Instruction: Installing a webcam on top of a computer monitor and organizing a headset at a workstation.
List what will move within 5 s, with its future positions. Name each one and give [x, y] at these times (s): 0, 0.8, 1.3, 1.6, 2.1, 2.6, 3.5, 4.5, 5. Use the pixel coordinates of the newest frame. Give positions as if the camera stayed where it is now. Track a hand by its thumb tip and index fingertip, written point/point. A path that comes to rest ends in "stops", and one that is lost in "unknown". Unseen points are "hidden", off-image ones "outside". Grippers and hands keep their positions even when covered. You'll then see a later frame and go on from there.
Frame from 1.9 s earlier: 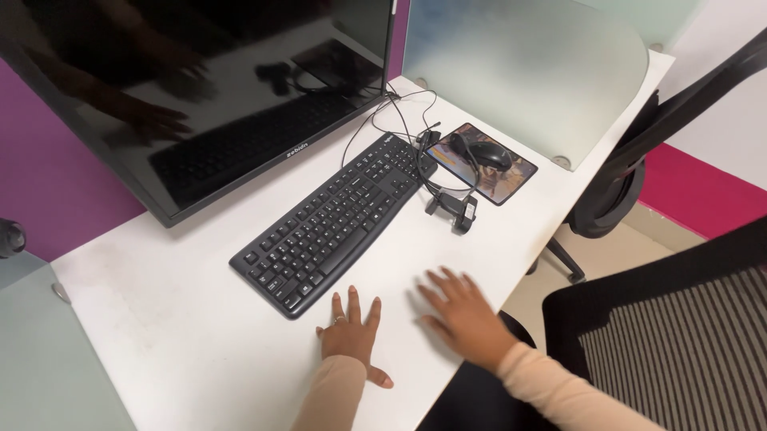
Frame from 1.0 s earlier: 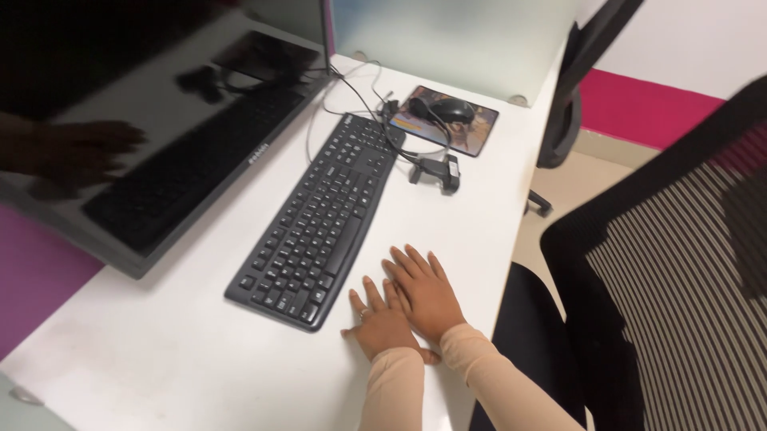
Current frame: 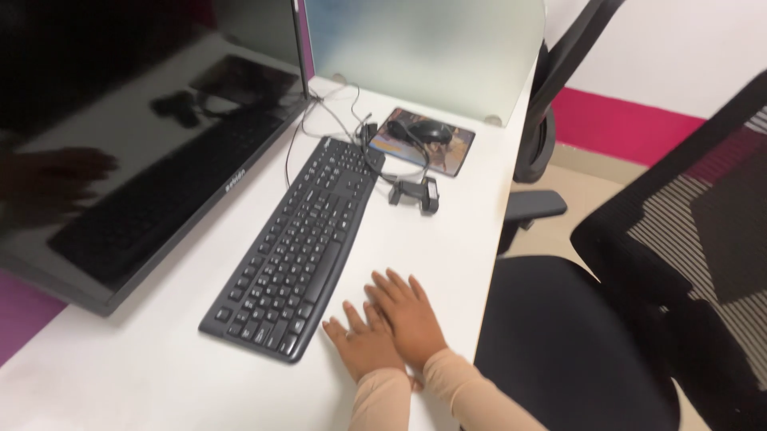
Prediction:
black clip-on webcam: [418, 193] [418, 193] [418, 193] [418, 193] [418, 193] [424, 186] [422, 173] [388, 93] [373, 55]
left hand: [416, 393]/[369, 302] [444, 368]/[389, 282] [440, 358]/[390, 281] [413, 252]/[392, 243] [402, 178]/[385, 189] [392, 187]/[392, 194] [393, 172]/[394, 178] [365, 82]/[366, 92] [350, 39]/[361, 64]
right hand: [375, 313]/[369, 289] [410, 289]/[393, 268] [418, 277]/[397, 262] [407, 220]/[391, 214] [425, 150]/[415, 148] [428, 156]/[416, 155] [451, 165]/[432, 154] [406, 82]/[398, 75] [406, 63]/[388, 40]

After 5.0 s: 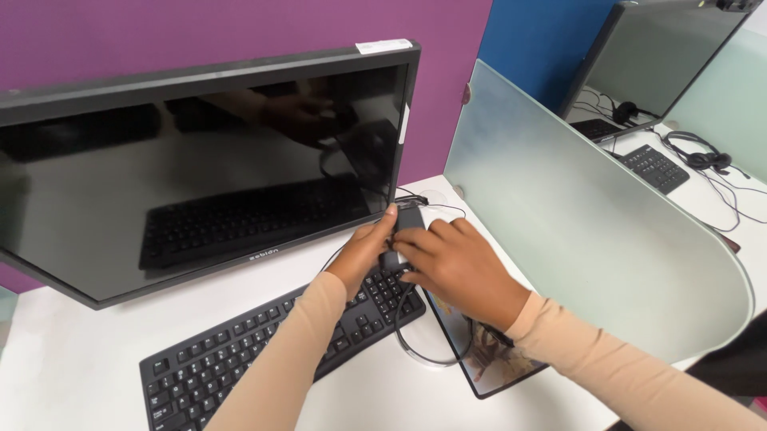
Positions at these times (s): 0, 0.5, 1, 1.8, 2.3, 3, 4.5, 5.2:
black clip-on webcam: [403, 239] [366, 274] [351, 247] [414, 142] [470, 24] [349, 44] [296, 83] [294, 86]
left hand: [390, 209]/[408, 229] [350, 234]/[374, 256] [329, 221]/[350, 234] [392, 127]/[402, 131] outside/[470, 12] outside/[336, 29] [301, 20]/[303, 47] [298, 22]/[303, 46]
right hand: [410, 284]/[400, 249] [370, 314]/[360, 266] [349, 287]/[341, 247] [404, 178]/[400, 140] [449, 63]/[462, 18] [331, 76]/[340, 35] [294, 114]/[293, 67] [286, 111]/[293, 64]

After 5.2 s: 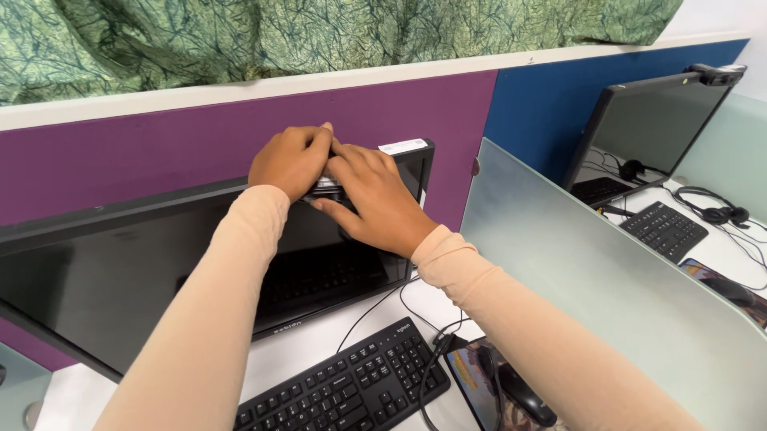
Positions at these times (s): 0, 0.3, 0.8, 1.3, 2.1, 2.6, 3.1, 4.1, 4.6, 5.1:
black headset with microphone: [459, 376] [459, 376] [459, 376] [459, 376] [459, 376] [459, 376] [459, 376] [449, 379] [404, 401] [397, 417]
left hand: [327, 127]/[331, 141] [327, 127]/[331, 142] [327, 127]/[330, 144] [330, 125]/[332, 138] [308, 153]/[310, 136] [340, 262]/[333, 221] [418, 402]/[408, 377] [418, 402]/[415, 389] [358, 362]/[363, 359] [352, 374]/[360, 356]
right hand: [318, 207]/[324, 165] [318, 207]/[325, 162] [319, 207]/[326, 161] [323, 209]/[329, 167] [354, 227]/[354, 161] [381, 260]/[380, 198] [476, 395]/[458, 372] outside/[486, 426] [497, 400]/[493, 382] [483, 389]/[460, 371]

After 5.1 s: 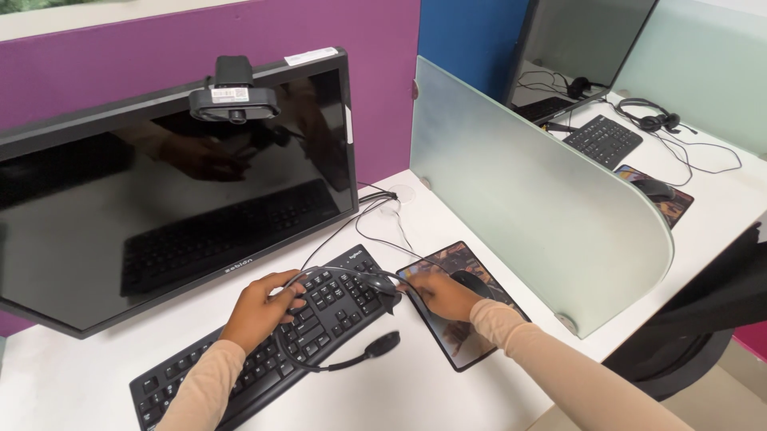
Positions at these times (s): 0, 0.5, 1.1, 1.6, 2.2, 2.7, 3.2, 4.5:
black headset with microphone: [334, 318] [319, 295] [355, 298] [364, 233] [384, 249] [389, 268] [391, 269] [400, 144]
left hand: [293, 288]/[302, 274] [272, 296]/[278, 288] [311, 277]/[316, 281] [365, 284]/[357, 263] [368, 292]/[364, 292] [347, 284]/[365, 289] [360, 298]/[372, 298] [381, 172]/[392, 185]
right hand: [418, 291]/[398, 279] [418, 299]/[418, 298] [408, 321]/[401, 277] [415, 274]/[402, 251] [422, 283]/[411, 270] [423, 302]/[408, 292] [426, 304]/[417, 289] [429, 169]/[429, 150]

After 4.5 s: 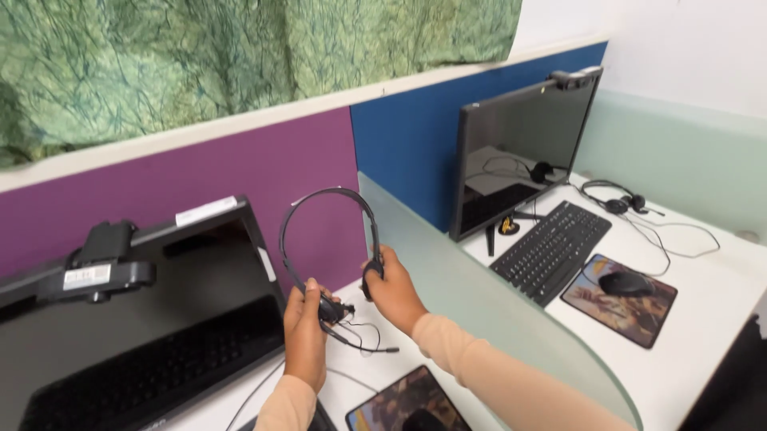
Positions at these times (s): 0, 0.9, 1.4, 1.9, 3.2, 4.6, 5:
black headset with microphone: [331, 251] [385, 168] [388, 214] [389, 212] [383, 205] stops
black wired mouse: [422, 423] hidden hidden hidden [415, 370] [443, 409] [456, 372]
left hand: [312, 282]/[326, 293] [371, 183]/[373, 197] [375, 225]/[380, 239] [368, 225]/[369, 228] [387, 390]/[377, 380] [338, 374]/[349, 381] [402, 415]/[372, 409]
right hand: [369, 270]/[369, 249] [411, 180]/[413, 169] [409, 222]/[413, 216] [409, 220]/[414, 202] [411, 392]/[411, 351] [443, 391]/[427, 390] [465, 357]/[455, 359]

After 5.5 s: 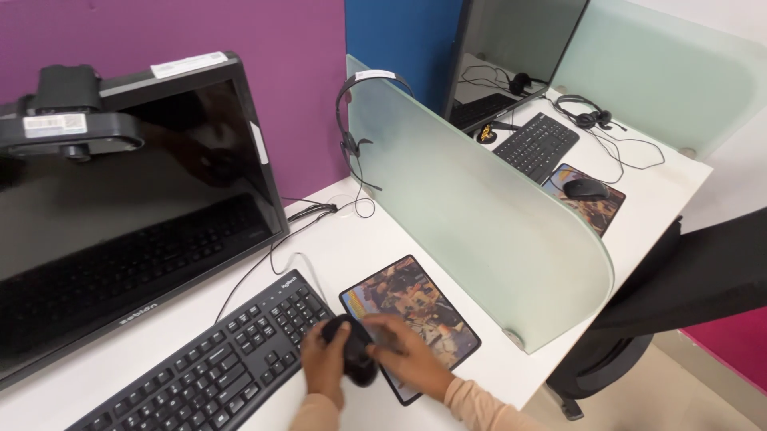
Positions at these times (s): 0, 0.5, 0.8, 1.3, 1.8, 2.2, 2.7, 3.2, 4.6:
black wired mouse: [351, 350] [271, 344] [274, 348] [274, 348] [274, 348] [274, 348] [274, 348] [274, 348] [266, 335]
printed mouse pad: [410, 326] [407, 318] [404, 320] [402, 312] [429, 344] [438, 334] [455, 310] [450, 305] [437, 313]
left hand: [343, 323]/[330, 319] [266, 325]/[240, 322] [359, 330]/[336, 314] [349, 307]/[359, 314] [391, 351]/[390, 344] [398, 357]/[372, 329] [431, 353]/[405, 315] [448, 359]/[412, 314] [309, 349]/[270, 315]
right hand: [373, 344]/[368, 318] [426, 325]/[447, 286] [427, 315]/[441, 294] [420, 304]/[407, 294] [461, 312]/[450, 297] [418, 340]/[415, 311] [427, 328]/[425, 297] [429, 325]/[422, 295] [420, 326]/[416, 295]

